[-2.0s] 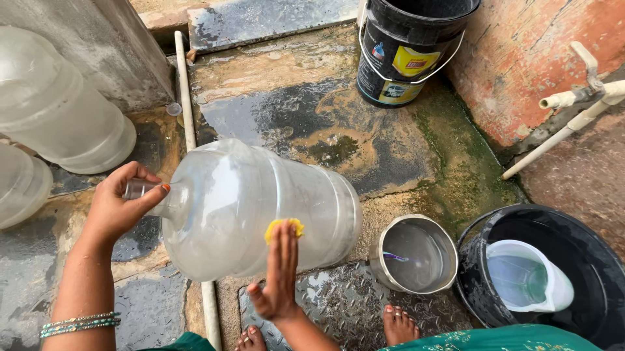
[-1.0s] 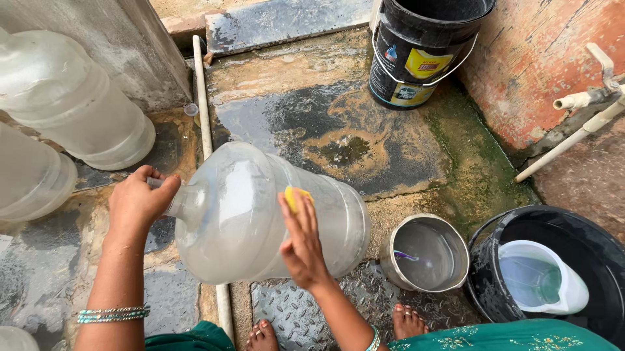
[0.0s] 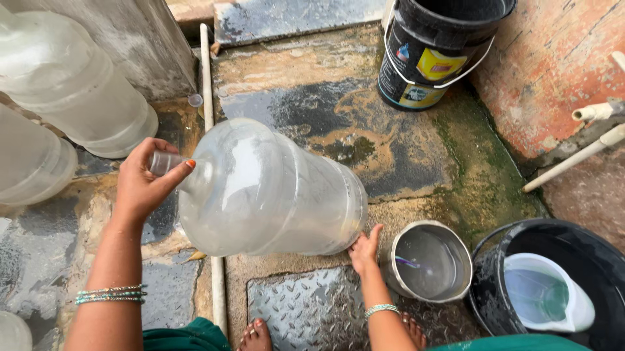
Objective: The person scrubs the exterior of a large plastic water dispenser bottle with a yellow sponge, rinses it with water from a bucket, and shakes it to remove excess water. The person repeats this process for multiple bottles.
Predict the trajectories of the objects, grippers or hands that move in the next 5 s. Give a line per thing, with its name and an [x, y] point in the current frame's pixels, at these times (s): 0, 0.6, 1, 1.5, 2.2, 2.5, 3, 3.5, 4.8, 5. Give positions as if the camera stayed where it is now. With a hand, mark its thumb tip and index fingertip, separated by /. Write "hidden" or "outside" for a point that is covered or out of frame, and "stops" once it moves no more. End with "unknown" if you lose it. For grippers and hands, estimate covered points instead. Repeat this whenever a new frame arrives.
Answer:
large clear plastic water bottle: [269, 192] [271, 204] [274, 215] [269, 231] [266, 219] [244, 214] [249, 207] [235, 230] [234, 210] [232, 209]
yellow sponge: [310, 197] [303, 180] [302, 169] [260, 207] [223, 250] [329, 191] [342, 217] [331, 213] hidden hidden
left hand: [192, 166]/[173, 154] [193, 167]/[170, 165] [208, 174]/[190, 167] [230, 184]/[213, 168] [216, 179]/[198, 169] [175, 183]/[164, 176] [129, 187]/[112, 192] [255, 198]/[240, 182] [283, 176]/[270, 158] [283, 177]/[270, 161]
right hand: [387, 227]/[355, 226] [289, 213]/[300, 179] [290, 208]/[312, 161] [249, 252]/[259, 209] [202, 298]/[200, 251] [317, 204]/[334, 185] [350, 207]/[348, 207] [307, 219]/[331, 208] [333, 212]/[317, 217] [338, 212]/[317, 217]

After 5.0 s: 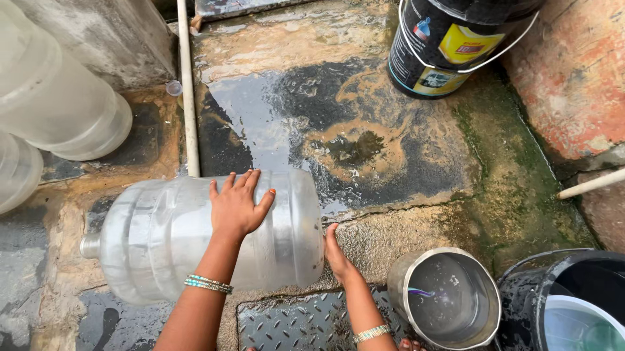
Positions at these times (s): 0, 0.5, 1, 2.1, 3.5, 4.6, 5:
large clear plastic water bottle: [208, 237] [212, 238] [209, 238] [268, 277] [280, 257] [277, 262] [285, 261]
yellow sponge: hidden hidden [305, 173] [340, 212] [395, 220] [348, 229] [236, 288]
left hand: [271, 193]/[255, 172] [273, 196]/[257, 173] [277, 197]/[261, 172] [214, 251]/[200, 233] [177, 260]/[168, 246] [189, 242]/[184, 229] [191, 241]/[187, 229]
right hand: [340, 232]/[316, 232] [328, 194]/[312, 201] [315, 163]/[307, 163] [322, 240]/[341, 206] [366, 233]/[396, 220] [311, 247]/[348, 217] [217, 348]/[225, 295]

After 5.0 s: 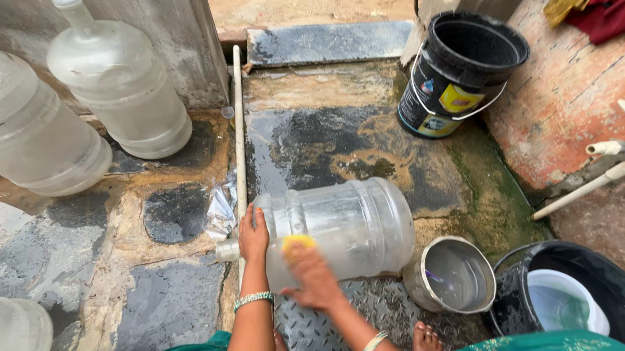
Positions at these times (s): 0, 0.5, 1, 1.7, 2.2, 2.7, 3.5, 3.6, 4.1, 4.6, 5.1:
yellow sponge: [298, 245] [410, 212] [305, 213] [333, 227] [284, 211] [358, 223] [408, 205] [408, 198] [300, 222] [296, 239] [418, 213]
left hand: [258, 212]/[250, 206] [255, 227]/[242, 224] [262, 218]/[247, 209] [263, 214]/[249, 206] [264, 211]/[251, 203] [263, 210]/[251, 202] [262, 224]/[238, 229] [268, 222]/[238, 228] [269, 216]/[238, 226] [273, 214]/[241, 225] [235, 230]/[238, 224]
right hand: [282, 290]/[289, 249] [391, 208]/[401, 212] [278, 238]/[298, 207] [316, 257]/[330, 223] [279, 241]/[277, 214] [328, 255]/[351, 223] [392, 204]/[409, 206] [387, 203]/[409, 198] [290, 259]/[298, 224] [277, 284]/[295, 239] [398, 218]/[414, 212]

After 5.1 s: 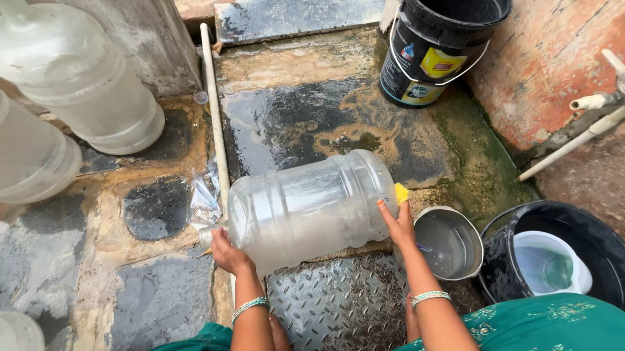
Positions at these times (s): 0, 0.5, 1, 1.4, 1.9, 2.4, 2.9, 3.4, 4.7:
large clear plastic water bottle: [311, 211] [314, 228] [319, 225] [322, 225] [317, 225] [305, 223] [314, 233] [302, 231] [274, 204]
yellow sponge: [400, 193] [377, 182] [346, 192] [268, 208] [271, 259] [400, 213] [327, 209] [390, 207] [471, 293]
left hand: [216, 226]/[220, 220] [251, 214]/[233, 202] [253, 210]/[237, 199] [251, 208]/[237, 199] [242, 203]/[236, 196] [227, 233]/[221, 237] [245, 217]/[218, 229] [227, 212]/[212, 224] [121, 160]/[113, 154]
right hand: [381, 200]/[397, 192] [355, 192]/[391, 171] [324, 214]/[344, 188] [264, 234]/[264, 213] [276, 279]/[270, 263] [374, 214]/[397, 215] [300, 240]/[323, 208] [396, 212]/[398, 207] [396, 185]/[363, 197]

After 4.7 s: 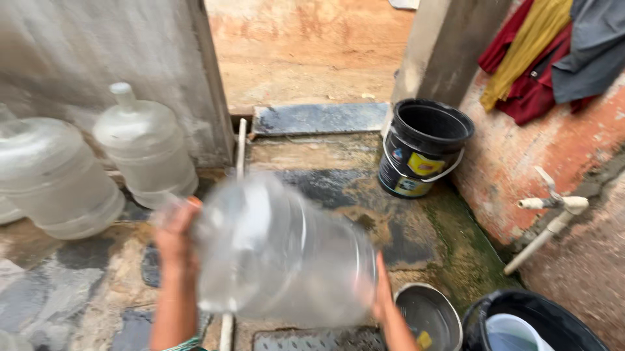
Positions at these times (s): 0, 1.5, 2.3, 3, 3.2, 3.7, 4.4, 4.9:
large clear plastic water bottle: [281, 253] [282, 228] [316, 253] [296, 260] [292, 262] [299, 286] [304, 281] [355, 197]
left hand: [193, 203]/[187, 199] [174, 244]/[168, 223] [136, 238]/[153, 213] [196, 254]/[181, 238] [196, 230]/[202, 231] [193, 235]/[199, 233] [202, 229]/[193, 223] [212, 221]/[221, 223]
right hand: [382, 255]/[357, 264] [453, 267]/[441, 264] [466, 283]/[411, 259] [395, 275]/[392, 271] [402, 273]/[397, 271] [396, 286]/[389, 287] [403, 273]/[396, 279] [495, 250]/[499, 190]

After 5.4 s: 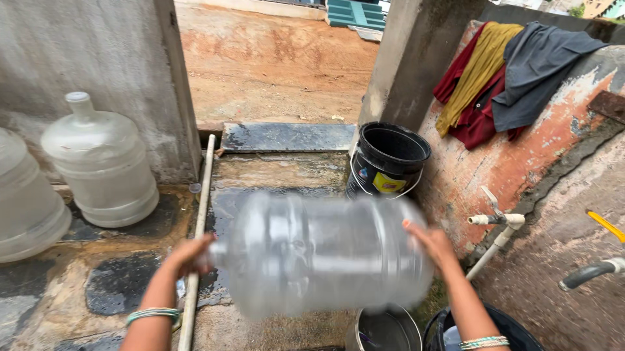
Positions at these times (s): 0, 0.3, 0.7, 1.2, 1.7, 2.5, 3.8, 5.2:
large clear plastic water bottle: [327, 253] [355, 186] [325, 245] [341, 188] [318, 278] [316, 208] [308, 287] [317, 216]
left hand: [216, 234]/[216, 250] [186, 199]/[187, 195] [205, 220]/[210, 248] [176, 203]/[172, 192] [196, 234]/[201, 264] [157, 203]/[158, 206] [193, 246]/[183, 279] [178, 218]/[173, 209]
right hand: [408, 229]/[410, 233] [487, 218]/[462, 197] [426, 224]/[411, 236] [481, 228]/[462, 203] [403, 239]/[398, 249] [452, 226]/[434, 210] [395, 243]/[393, 244] [429, 232]/[423, 215]

